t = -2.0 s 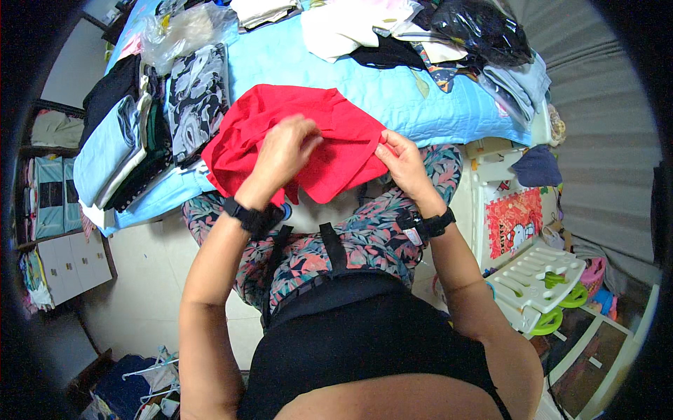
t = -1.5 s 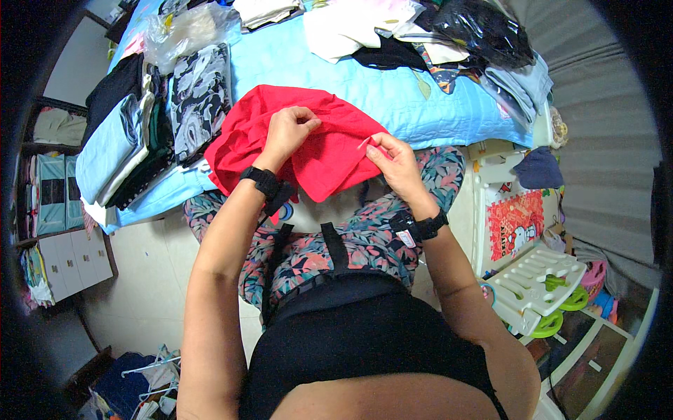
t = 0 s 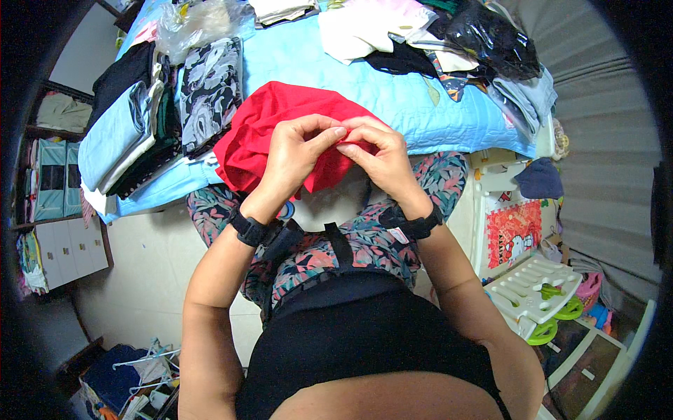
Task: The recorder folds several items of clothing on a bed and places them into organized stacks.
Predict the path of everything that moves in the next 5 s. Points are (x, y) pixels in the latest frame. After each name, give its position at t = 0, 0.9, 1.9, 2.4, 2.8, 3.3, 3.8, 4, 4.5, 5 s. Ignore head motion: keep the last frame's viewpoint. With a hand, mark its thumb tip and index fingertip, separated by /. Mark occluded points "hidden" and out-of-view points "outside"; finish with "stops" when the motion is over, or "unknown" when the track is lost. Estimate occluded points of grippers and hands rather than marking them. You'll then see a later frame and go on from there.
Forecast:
red cloth: (286, 131) (255, 133) (255, 127) (270, 129) (261, 119) (277, 82) (297, 64) (295, 54) (319, 69) (315, 84)
left hand: (341, 132)/(342, 129) (132, 110)/(145, 101) (66, 127)/(79, 110) (80, 118)/(94, 106) (79, 97)/(95, 85) (75, 68)/(91, 58) (112, 18)/(126, 14) outside outside (232, 138)/(231, 143)
right hand: (344, 147)/(347, 143) (375, 147)/(374, 144) (501, 42)/(501, 34) (490, 15)/(493, 4) outside outside outside outside outside (408, 98)/(414, 92)

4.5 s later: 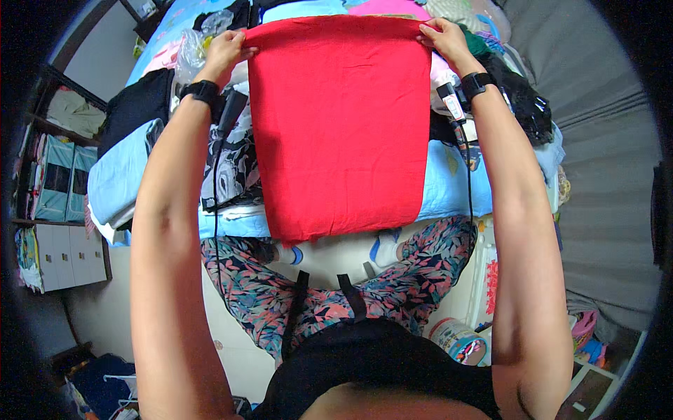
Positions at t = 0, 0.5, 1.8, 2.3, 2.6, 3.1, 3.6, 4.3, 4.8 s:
red cloth: (341, 126) (337, 144) (349, 164) (351, 75) (367, 96) (353, 147) (352, 162) (361, 122) (360, 86)
left hand: (243, 31)/(249, 34) (252, 193)/(250, 197) (176, 121)/(197, 106) (189, 22)/(204, 16) (255, 145)/(258, 130) (293, 188)/(291, 190) (288, 223)/(290, 220) (185, 100)/(199, 92) (207, 20)/(212, 28)
right hand: (419, 26)/(417, 26) (423, 160)/(429, 152) (527, 108)/(514, 97) (513, 23)/(505, 15) (486, 129)/(482, 122) (418, 180)/(417, 185) (426, 199)/(423, 199) (528, 105)/(515, 97) (515, 30)/(506, 27)

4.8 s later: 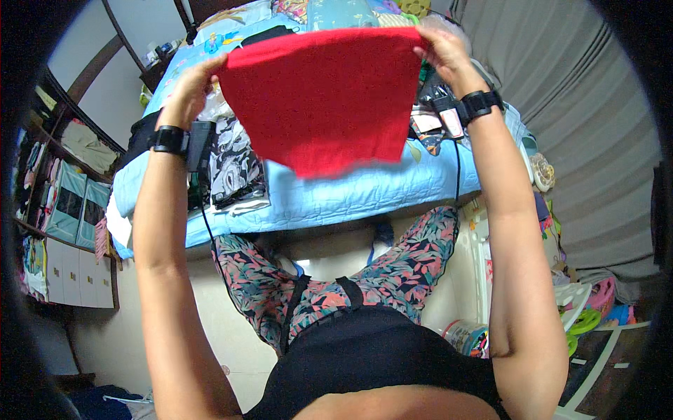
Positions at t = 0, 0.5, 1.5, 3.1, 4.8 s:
red cloth: (326, 97) (341, 156) (339, 176) (333, 147) (305, 153)
left hand: (225, 56)/(228, 62) (278, 194)/(278, 194) (295, 158)/(294, 165) (293, 135)/(293, 138) (282, 149)/(285, 153)
right hand: (418, 27)/(415, 28) (422, 176)/(420, 179) (386, 154)/(387, 158) (372, 128)/(370, 127) (329, 143)/(340, 137)

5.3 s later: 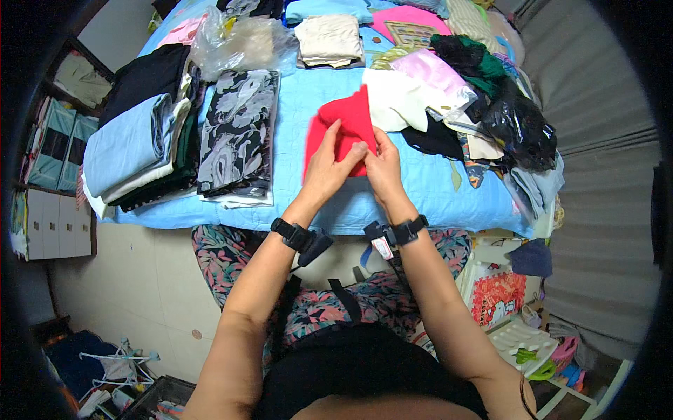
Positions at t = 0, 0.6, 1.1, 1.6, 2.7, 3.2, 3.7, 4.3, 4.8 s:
red cloth: (341, 128) (355, 162) (354, 160) (337, 160) (360, 167) (399, 175) stops
left hand: (360, 147)/(337, 122) (322, 181)/(312, 160) (346, 188)/(353, 172) (295, 173)/(293, 173) (295, 169)/(312, 163) (380, 198)/(380, 174) (381, 191)/(382, 165) (392, 181)/(387, 145) (384, 205)/(377, 157)
right hand: (353, 143)/(358, 126) (389, 182)/(397, 169) (401, 172)/(394, 173) (408, 163)/(406, 158) (373, 176)/(364, 164) (445, 195)/(415, 171) (431, 184)/(440, 173) (394, 168)/(404, 151) (403, 197)/(433, 175)

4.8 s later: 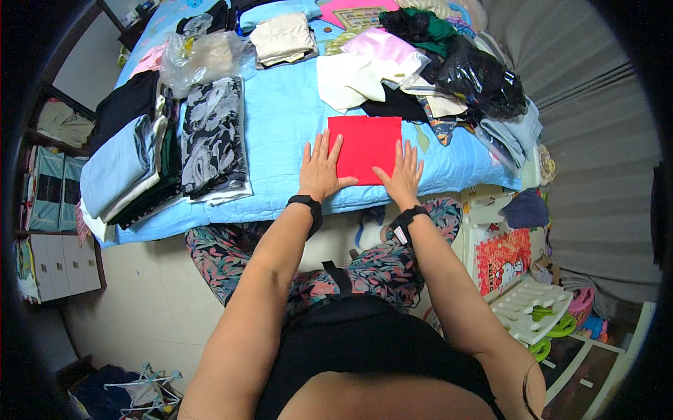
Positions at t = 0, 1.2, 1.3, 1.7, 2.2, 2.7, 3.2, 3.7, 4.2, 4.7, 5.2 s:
red cloth: (364, 150) (197, 214) (180, 233) (115, 278) (127, 282) (132, 242) (160, 222) (228, 163) (288, 158) (286, 58) (276, 34)
left hand: (357, 179)/(340, 135) (190, 239)/(189, 220) (174, 257)/(169, 240) (116, 292)/(109, 284) (128, 301)/(119, 289) (133, 268)/(118, 249) (158, 253)/(141, 229) (209, 198)/(203, 176) (264, 185)/(260, 176) (249, 78)/(252, 73) (262, 79)/(251, 79)
right hand: (376, 169)/(400, 142) (226, 202)/(218, 181) (212, 206)/(204, 190) (180, 221)/(180, 219) (137, 264)/(134, 255) (154, 228)/(147, 206) (190, 211)/(185, 187) (267, 160)/(268, 135) (321, 168)/(325, 161) (321, 55)/(316, 48) (310, 59)/(315, 55)

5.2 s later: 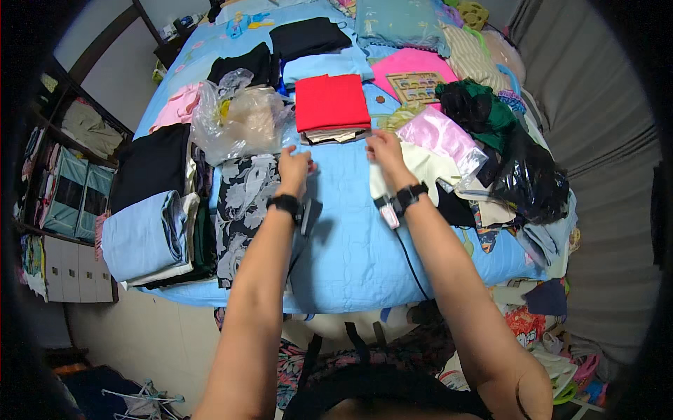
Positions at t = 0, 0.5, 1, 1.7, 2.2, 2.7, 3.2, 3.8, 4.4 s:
cream white garment: (415, 171) (415, 171) (391, 200) (342, 251) (359, 268) (363, 271) (354, 250) (368, 224) (355, 259)
left hand: (310, 152)/(297, 147) (332, 251)/(330, 240) (327, 254)/(326, 243) (306, 254)/(312, 249) (279, 273)/(275, 266) (347, 250)/(347, 240) (316, 270)/(305, 259) (316, 243)/(327, 236) (306, 254)/(306, 243)
right hand: (365, 139)/(370, 132) (389, 211)/(394, 205) (370, 225)/(375, 214) (362, 251)/(351, 241) (441, 248)/(449, 239) (385, 256)/(386, 241) (372, 275)/(376, 253) (419, 188)/(406, 184) (404, 238)/(406, 229)

